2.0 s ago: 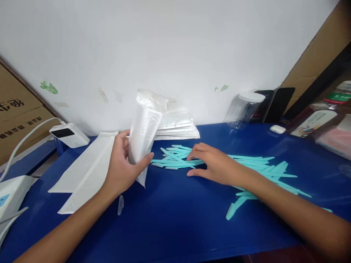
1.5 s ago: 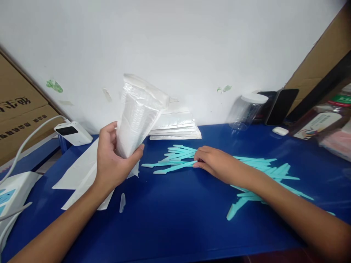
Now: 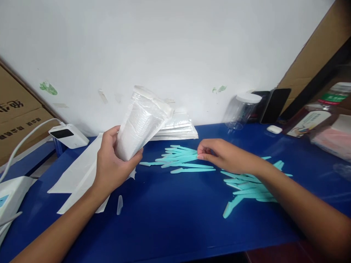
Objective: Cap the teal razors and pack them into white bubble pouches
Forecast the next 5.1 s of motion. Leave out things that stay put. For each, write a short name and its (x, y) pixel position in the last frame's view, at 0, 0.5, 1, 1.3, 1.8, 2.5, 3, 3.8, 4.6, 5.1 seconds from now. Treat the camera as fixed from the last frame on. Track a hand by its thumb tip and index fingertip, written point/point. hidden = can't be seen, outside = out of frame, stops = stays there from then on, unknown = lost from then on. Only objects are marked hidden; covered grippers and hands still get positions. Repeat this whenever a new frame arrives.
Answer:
white bubble pouch: (139, 128) (142, 129) (141, 129) (141, 129) (145, 129) (160, 137) (167, 151) (109, 115) (131, 126) (132, 126)
bunch of teal razors: (185, 161) (188, 166) (188, 168) (189, 168) (190, 172) (200, 136) (203, 146) hidden hidden hidden
pair of teal razors: hidden hidden hidden hidden hidden hidden hidden hidden (162, 168) (172, 174)
left hand: (142, 151)/(123, 127) (143, 152)/(124, 127) (143, 151)/(125, 127) (143, 151)/(124, 127) (146, 152)/(127, 127) (150, 159)/(145, 134) (150, 167)/(155, 142) (140, 145)/(115, 132) (148, 152)/(119, 130) (146, 149)/(117, 128)
right hand: (197, 156)/(203, 160) (194, 169)/(195, 163) (194, 166)/(197, 168) (196, 168)/(198, 168) (198, 174)/(203, 175) (211, 145)/(214, 146) (200, 149)/(200, 150) (199, 152)/(191, 148) (171, 173)/(167, 167) (183, 173)/(189, 175)

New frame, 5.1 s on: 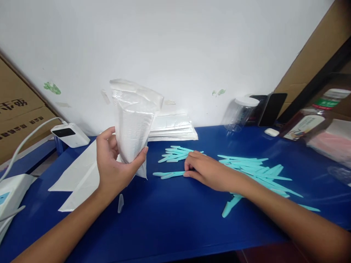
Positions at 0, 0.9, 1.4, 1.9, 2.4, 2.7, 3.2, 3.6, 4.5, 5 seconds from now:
white bubble pouch: (134, 126) (173, 154) (147, 133) (166, 140) (179, 148) (171, 187) (173, 168) (177, 178) (176, 195) (176, 200)
pair of teal razors: (172, 174) (213, 140) (169, 109) hidden hidden hidden hidden hidden hidden hidden
left hand: (147, 149)/(120, 128) (156, 165)/(159, 144) (155, 155)/(135, 135) (154, 158)/(159, 159) (172, 182)/(176, 178) (180, 195)/(182, 173) (183, 199)/(187, 174) (187, 203)/(190, 174) (168, 164)/(173, 164) (165, 162)/(168, 160)
right hand: (183, 173)/(189, 175) (207, 146)/(203, 142) (222, 131)/(214, 119) (184, 165)/(186, 172) (190, 166)/(186, 153) (182, 173)/(182, 175) (180, 166)/(178, 159) (176, 183)/(174, 172) (184, 155)/(181, 149) (192, 149)/(181, 152)

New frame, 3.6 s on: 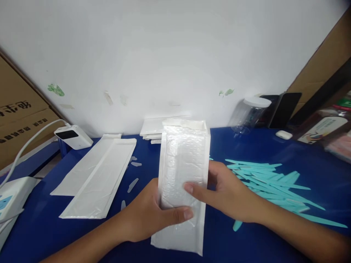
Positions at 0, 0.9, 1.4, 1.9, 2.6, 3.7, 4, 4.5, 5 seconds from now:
white bubble pouch: (183, 186) (183, 205) (182, 210) (196, 189) (127, 100) (168, 120) stops
left hand: (195, 218)/(198, 182) (174, 171)/(178, 170) (170, 168)/(173, 166) (170, 167)/(167, 151) (126, 131)/(132, 140) (137, 191)/(133, 181) (143, 191)/(138, 187) (129, 158)/(119, 156) (129, 165)/(107, 162)
right hand: (183, 194)/(180, 180) (191, 162)/(187, 154) (200, 155)/(187, 157) (198, 138)/(200, 146) (161, 76)/(163, 70) (207, 149)/(198, 151) (204, 152)/(196, 155) (194, 168)/(192, 158) (195, 162)/(199, 162)

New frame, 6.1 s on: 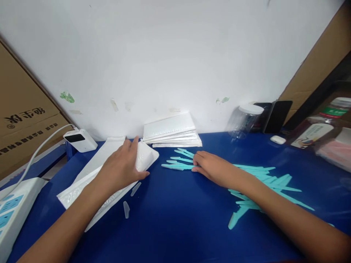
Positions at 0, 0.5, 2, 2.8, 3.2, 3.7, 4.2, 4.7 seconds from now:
white bubble pouch: (110, 179) (134, 164) (158, 174) (153, 142) (164, 152) (166, 154) (170, 150) (165, 149)
bunch of teal razors: (180, 167) (186, 156) hidden hidden hidden hidden hidden hidden
bunch of teal razors: hidden hidden (184, 151) (184, 159) (188, 158) (193, 158) (199, 157) (195, 148)
left hand: (146, 170)/(137, 137) (143, 172)/(154, 148) (174, 180)/(186, 152) (157, 156)/(143, 127) (152, 164)/(159, 137) (153, 165)/(152, 139) (155, 162)/(155, 137) (158, 162)/(158, 136)
right hand: (194, 168)/(199, 171) (196, 157)/(201, 160) (199, 159)/(192, 156) (190, 167)/(194, 160) (194, 165)/(197, 163) (196, 163)/(197, 165) (206, 161)/(207, 165) (207, 151)/(213, 157)

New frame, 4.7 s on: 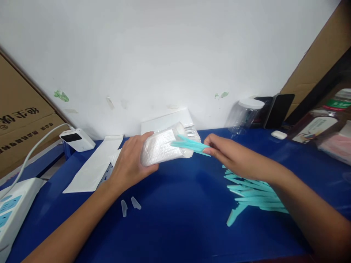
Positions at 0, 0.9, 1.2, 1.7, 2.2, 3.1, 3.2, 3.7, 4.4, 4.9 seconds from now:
white bubble pouch: (159, 148) (164, 152) (102, 127) (157, 135) (159, 138) (101, 162) (95, 164) stops
teal razor: hidden hidden (191, 151) (189, 152) (198, 149) (193, 154) stops
pile of teal razors: (255, 191) (255, 191) (255, 191) (255, 191) (255, 191) (255, 191) (255, 191) (255, 191) (250, 189) (232, 162)
teal razor: hidden hidden hidden hidden (238, 212) (238, 212) (238, 212) (238, 212) (238, 212) (215, 174)
clear razor cap: hidden hidden hidden hidden hidden hidden hidden (132, 156) (133, 155) (143, 158)
left hand: (155, 161)/(154, 134) (162, 165)/(160, 139) (131, 140)/(108, 120) (155, 159)/(144, 128) (151, 153)/(151, 127) (114, 152)/(110, 139) (126, 153)/(121, 148) (138, 159)/(134, 156) (136, 161)/(136, 161) (140, 158)/(142, 155)
right hand: (205, 149)/(210, 155) (197, 157)/(183, 146) (211, 137)/(201, 136) (200, 154)/(204, 158) (212, 147)/(214, 150) (207, 152)/(208, 154) (209, 149)/(211, 152) (247, 169)/(242, 159) (254, 209)/(252, 163) (222, 168)/(223, 143)

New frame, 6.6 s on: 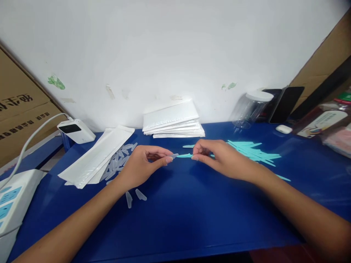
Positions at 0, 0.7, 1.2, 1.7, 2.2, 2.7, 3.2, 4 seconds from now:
teal razor: hidden hidden hidden hidden (224, 154) (209, 150) (190, 157) (188, 162)
clear razor cap: (141, 194) (141, 194) (141, 194) (149, 191) (172, 159) (175, 154) (179, 159) (182, 162)
left hand: (174, 159)/(174, 156) (174, 160)/(174, 157) (174, 166)/(173, 159) (149, 196)/(146, 192) (171, 163)/(171, 164) (176, 159)/(175, 159) (178, 163)/(178, 161) (180, 163)/(180, 160)
right hand: (194, 156)/(198, 159) (195, 157)/(199, 159) (185, 160)/(188, 163) (210, 136)/(210, 140) (225, 157)/(230, 157) (208, 151)/(210, 154) (197, 156)/(198, 160) (190, 162)/(190, 165)

